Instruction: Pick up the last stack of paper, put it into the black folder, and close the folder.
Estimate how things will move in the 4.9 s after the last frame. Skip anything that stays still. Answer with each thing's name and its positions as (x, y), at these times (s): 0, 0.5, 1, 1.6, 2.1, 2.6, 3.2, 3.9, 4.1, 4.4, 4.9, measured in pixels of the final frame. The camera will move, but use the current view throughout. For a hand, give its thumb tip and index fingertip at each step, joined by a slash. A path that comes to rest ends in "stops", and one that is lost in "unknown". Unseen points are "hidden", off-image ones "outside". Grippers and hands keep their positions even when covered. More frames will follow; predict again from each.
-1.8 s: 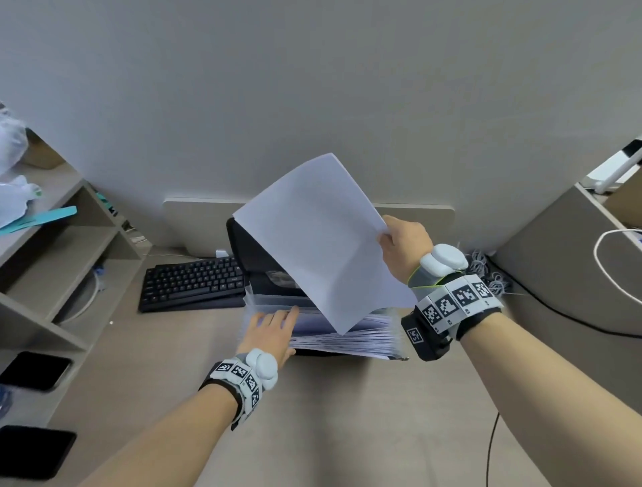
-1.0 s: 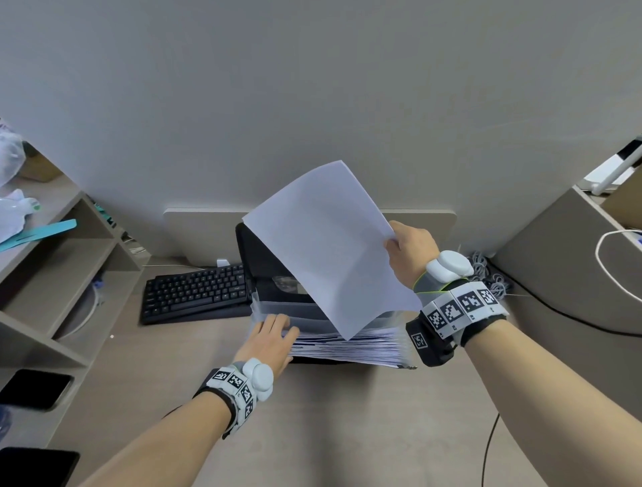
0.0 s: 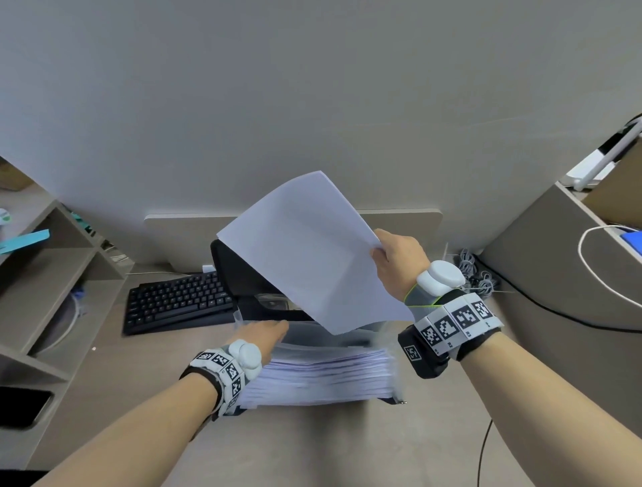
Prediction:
stack of white paper: (313, 253) (312, 253) (314, 251) (316, 229) (325, 230) (310, 249) (312, 262) (314, 252) (308, 250) (315, 269) (302, 226)
black accordion folder: (311, 343) (311, 343) (313, 345) (311, 323) (309, 320) (312, 316) (314, 311) stops
left hand: (255, 345)/(274, 342) (293, 357)/(287, 350) (306, 356)/(289, 348) (270, 378)/(292, 341) (279, 333)/(292, 304) (282, 335)/(294, 323) (282, 325)/(285, 313) (282, 331)/(285, 317) (281, 334)/(285, 321) (282, 331)/(284, 324) (289, 342)/(285, 325)
right hand: (382, 250)/(382, 253) (380, 249)/(382, 253) (382, 249)/(382, 252) (375, 231)/(365, 230) (378, 229)/(364, 228) (371, 241)/(366, 242) (371, 247)/(355, 243) (360, 230)/(347, 234) (356, 229)/(341, 222) (351, 236)/(351, 235) (356, 219)/(366, 217)

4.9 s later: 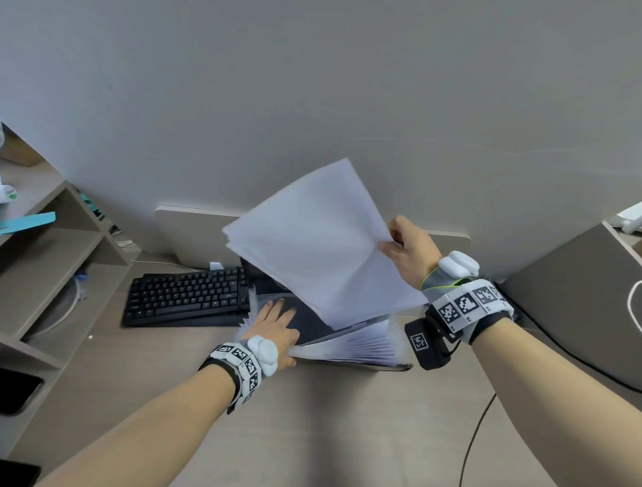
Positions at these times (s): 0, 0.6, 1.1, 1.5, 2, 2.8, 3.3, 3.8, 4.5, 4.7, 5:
stack of white paper: (323, 244) (313, 285) (312, 291) (323, 286) (316, 287) (316, 225) (311, 253) (313, 246) (311, 281) (312, 285) (320, 289)
left hand: (294, 362)/(291, 342) (294, 343)/(290, 323) (294, 336)/(286, 326) (283, 342)/(276, 328) (274, 343)/(273, 327) (265, 340)/(272, 328) (266, 340)/(273, 330) (261, 344)/(271, 331) (265, 335)/(272, 323) stops
right hand: (383, 243)/(396, 244) (371, 264)/(369, 264) (375, 263)/(363, 265) (378, 261)/(380, 269) (372, 261)/(375, 269) (367, 243)/(370, 252) (370, 243)/(369, 245) (374, 245)/(372, 250) (371, 264)/(377, 275) (376, 266)/(377, 275) (382, 256)/(380, 264)

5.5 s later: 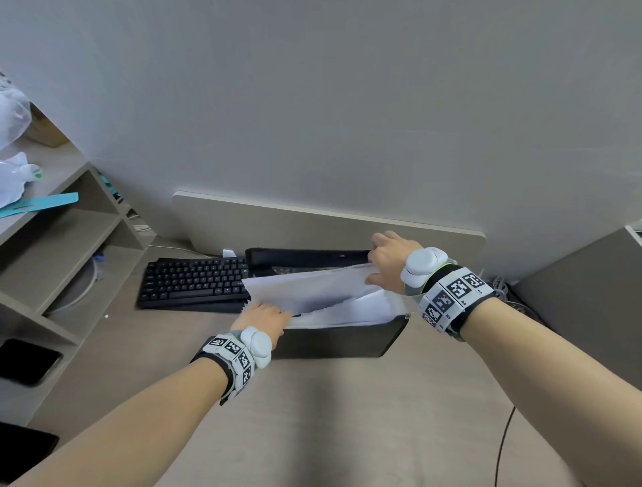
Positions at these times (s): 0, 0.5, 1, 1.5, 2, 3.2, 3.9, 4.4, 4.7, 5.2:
stack of white paper: (316, 288) (315, 288) (333, 299) (334, 305) (341, 300) hidden hidden hidden hidden hidden
black accordion folder: (323, 319) (323, 324) (321, 332) (322, 323) (323, 315) (325, 300) (329, 368) (329, 397) (328, 397) (348, 374)
left hand: (279, 325)/(280, 317) (274, 333)/(279, 321) (299, 313)/(298, 290) (274, 294)/(289, 288) (300, 313)/(303, 291) (315, 333)/(315, 300) (313, 366)/(313, 346) (254, 357)/(256, 359) (268, 370)/(250, 368) (300, 359)/(282, 340)
right hand: (367, 277)/(381, 270) (378, 262)/(386, 269) (386, 249)/(385, 264) (389, 249)/(388, 263) (388, 252)/(385, 267) (390, 263)/(383, 273) (392, 310)/(388, 317) (372, 381)/(367, 382) (386, 391)/(388, 383) (405, 381)/(417, 371)

